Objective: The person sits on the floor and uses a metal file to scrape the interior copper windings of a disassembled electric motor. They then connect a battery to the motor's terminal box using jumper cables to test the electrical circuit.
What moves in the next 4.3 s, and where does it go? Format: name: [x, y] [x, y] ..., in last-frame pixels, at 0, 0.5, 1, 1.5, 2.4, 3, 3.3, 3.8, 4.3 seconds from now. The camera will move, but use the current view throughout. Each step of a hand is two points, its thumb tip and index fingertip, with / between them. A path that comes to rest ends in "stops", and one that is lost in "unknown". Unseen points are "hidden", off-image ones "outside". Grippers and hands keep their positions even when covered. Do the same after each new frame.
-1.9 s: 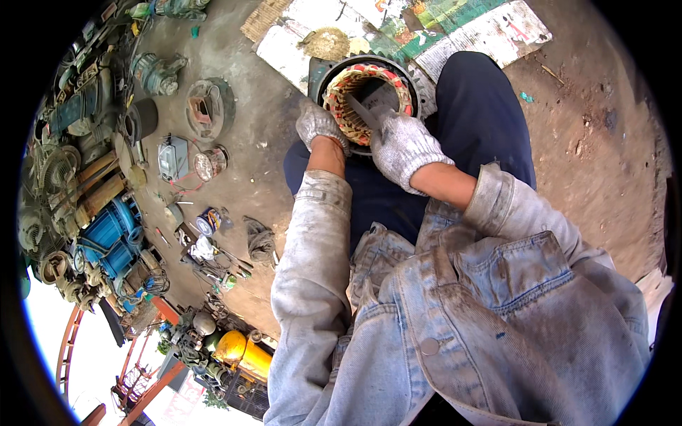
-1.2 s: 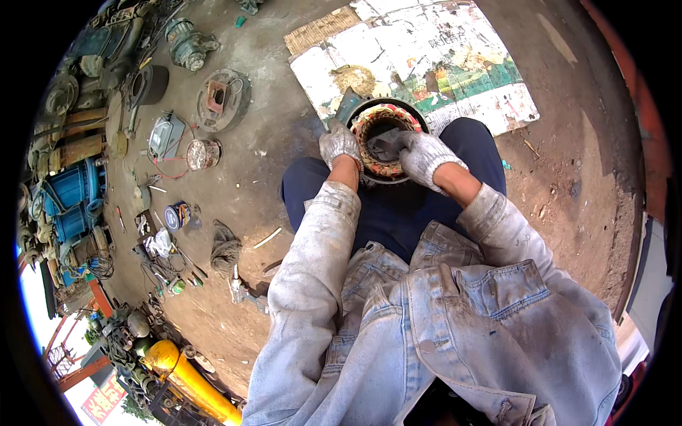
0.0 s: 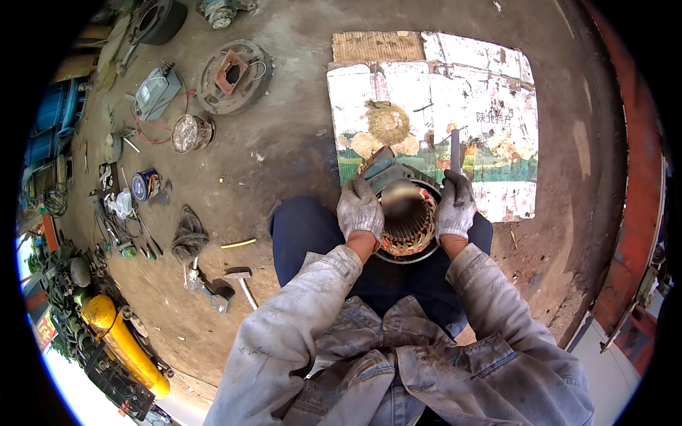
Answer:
green electric motor housing with windings: [403, 211] [400, 205] [399, 201] [401, 201] [391, 197] [405, 209] [423, 205] [458, 202] [470, 204]
flat metal file: [455, 152] [453, 169] [456, 170] [468, 172] [253, 124] stops
left hand: [359, 177]/[359, 181] [361, 196]/[355, 192] [362, 192]/[355, 191] [371, 197]/[363, 194] [380, 197]/[369, 195] [380, 233]/[384, 238] [413, 228]/[401, 234] [444, 222]/[422, 235] [432, 223]/[441, 228]
right hand: [451, 181]/[448, 174] [450, 193]/[447, 186] [453, 196]/[448, 189] [463, 202]/[459, 195] [390, 138]/[396, 134] [420, 173]/[426, 174] [454, 160]/[461, 164] [495, 168]/[484, 186] [500, 180]/[489, 190]

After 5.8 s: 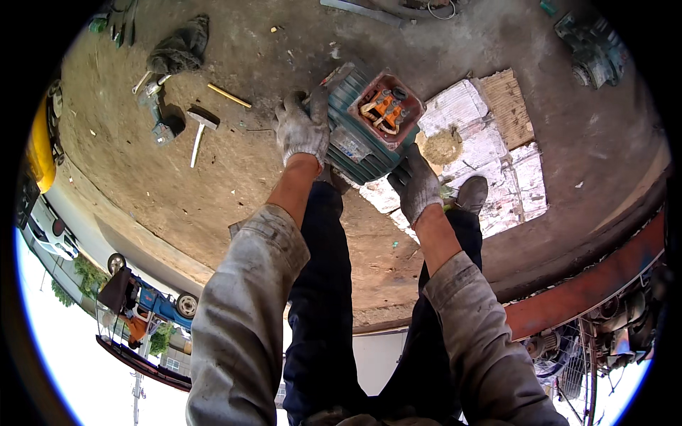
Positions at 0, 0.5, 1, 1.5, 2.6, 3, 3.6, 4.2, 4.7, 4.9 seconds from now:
left hand: [323, 93]/[300, 95] [319, 100]/[284, 108] [319, 163]/[311, 153] [317, 334]/[320, 333] [443, 284]/[443, 279] [489, 188]/[484, 176] [522, 169]/[494, 128] [502, 192]/[477, 154] [503, 188]/[472, 147] [504, 176]/[473, 134]
right hand: [416, 144]/[402, 145] [418, 146]/[415, 145] [482, 212]/[484, 203] [504, 303]/[500, 303] [594, 129]/[588, 127] [470, 122]/[459, 110] [419, 126]/[391, 116] [365, 6]/outside outside outside

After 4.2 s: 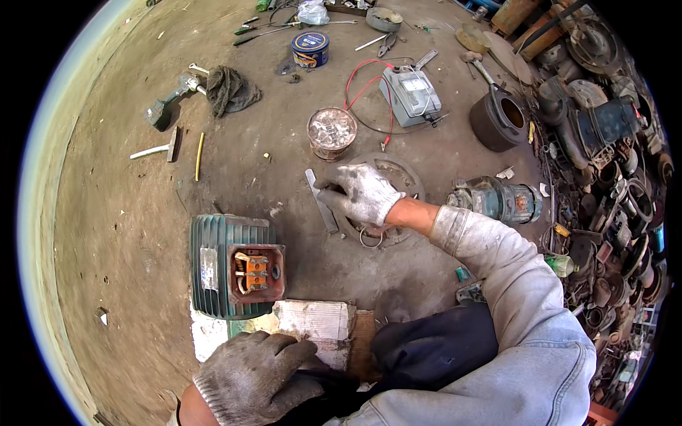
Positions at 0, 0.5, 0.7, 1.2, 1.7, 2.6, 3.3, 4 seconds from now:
round metal cover with red square frame: [384, 202] [384, 202] [384, 202] [384, 202] [382, 203] [414, 253] [409, 247] [409, 247]
rusty tin can: [331, 132] [331, 132] [331, 132] [331, 132] [331, 132] [331, 132] [330, 127] [305, 81]
left hand: [317, 384]/[313, 342] [319, 380]/[311, 333] [326, 370]/[319, 324] [325, 369]/[318, 327] [325, 376]/[314, 337] [317, 374]/[311, 329] [307, 394]/[298, 352] [301, 382]/[294, 336]
right hand: [332, 193]/[333, 185] [391, 158]/[392, 145] [385, 161]/[388, 146] [364, 152]/[371, 136] [365, 162]/[370, 149] [387, 214]/[395, 208] [339, 132]/[337, 139] [407, 95]/[430, 77]

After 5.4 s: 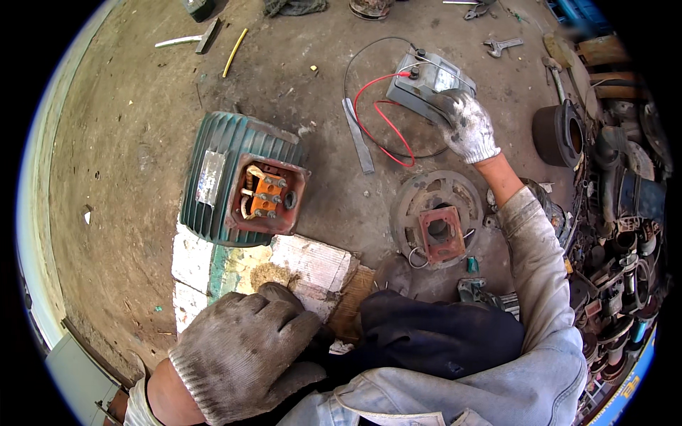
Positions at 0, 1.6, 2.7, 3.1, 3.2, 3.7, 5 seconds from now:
red test lead with clip: [382, 119] [287, 263] [332, 274] [334, 278] [325, 278] [293, 233] [366, 211]
left hand: [317, 378]/[315, 326] [265, 225]/[278, 208] [295, 250]/[276, 246] [296, 247]/[286, 240] [299, 249]/[285, 242] [284, 234]/[282, 241] [202, 180]/[215, 186]
right hand: [435, 124]/[432, 95] [325, 314]/[291, 304] [306, 259]/[312, 232] [299, 262]/[296, 230] [301, 253]/[301, 226] [289, 259]/[293, 230] [414, 133]/[417, 127]

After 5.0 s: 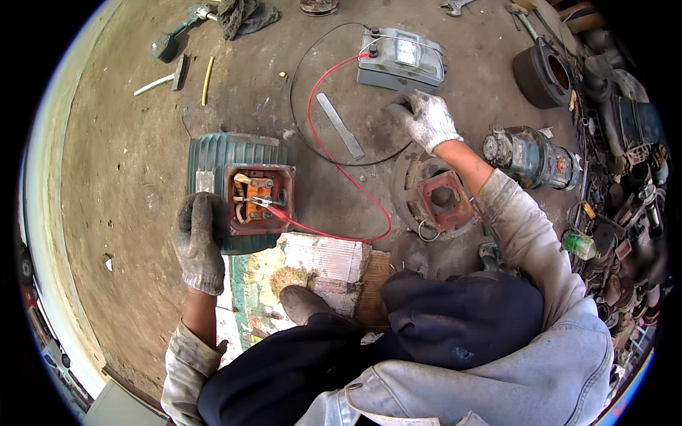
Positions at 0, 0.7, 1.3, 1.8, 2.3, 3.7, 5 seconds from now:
green electric motor housing with windings: [240, 192] [240, 192] [236, 173] [235, 171] [234, 177] stops
black test lead with clip: [300, 130] [302, 139] [320, 73] [289, 75] [287, 82] [256, 83] [266, 75]
left hand: [200, 198]/[214, 201] [199, 199]/[210, 196] [208, 215]/[211, 209] [227, 237]/[219, 228] [232, 245]/[224, 229] [232, 228]/[225, 217] [229, 226]/[224, 214]
right hand: [394, 108]/[396, 102] [421, 122]/[416, 120] [317, 116]/[311, 122] [288, 109]/[280, 109] [287, 117]/[283, 122] [278, 131]/[275, 133] [287, 135]/[292, 138]

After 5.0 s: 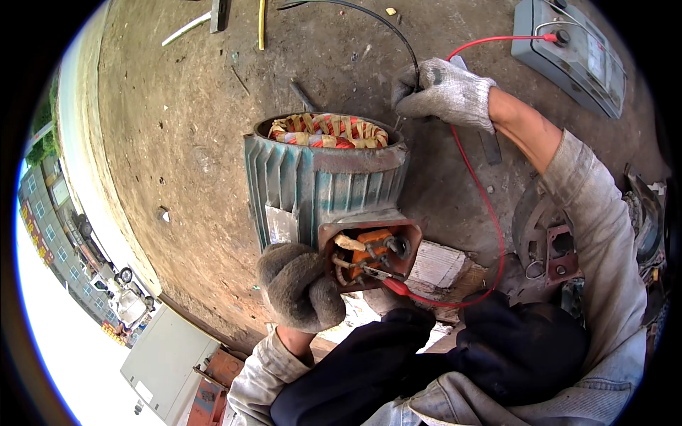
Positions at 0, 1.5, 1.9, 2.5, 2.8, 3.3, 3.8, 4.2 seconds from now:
grey hand-crank insulation tester: [570, 55] [554, 44] [569, 41] [545, 32] [549, 27] [559, 26] [566, 44] [569, 49]
black test lead with clip: [378, 18] [330, 12] stops
left hand: [324, 281]/[314, 258] [580, 108]/[580, 80] [585, 96]/[584, 74] [581, 100]/[579, 77] [584, 97]/[582, 75] [589, 97]/[588, 74] [581, 106]/[590, 76] [578, 115]/[589, 82]
right hand: [404, 109]/[409, 110] [593, 69]/[583, 60] unknown

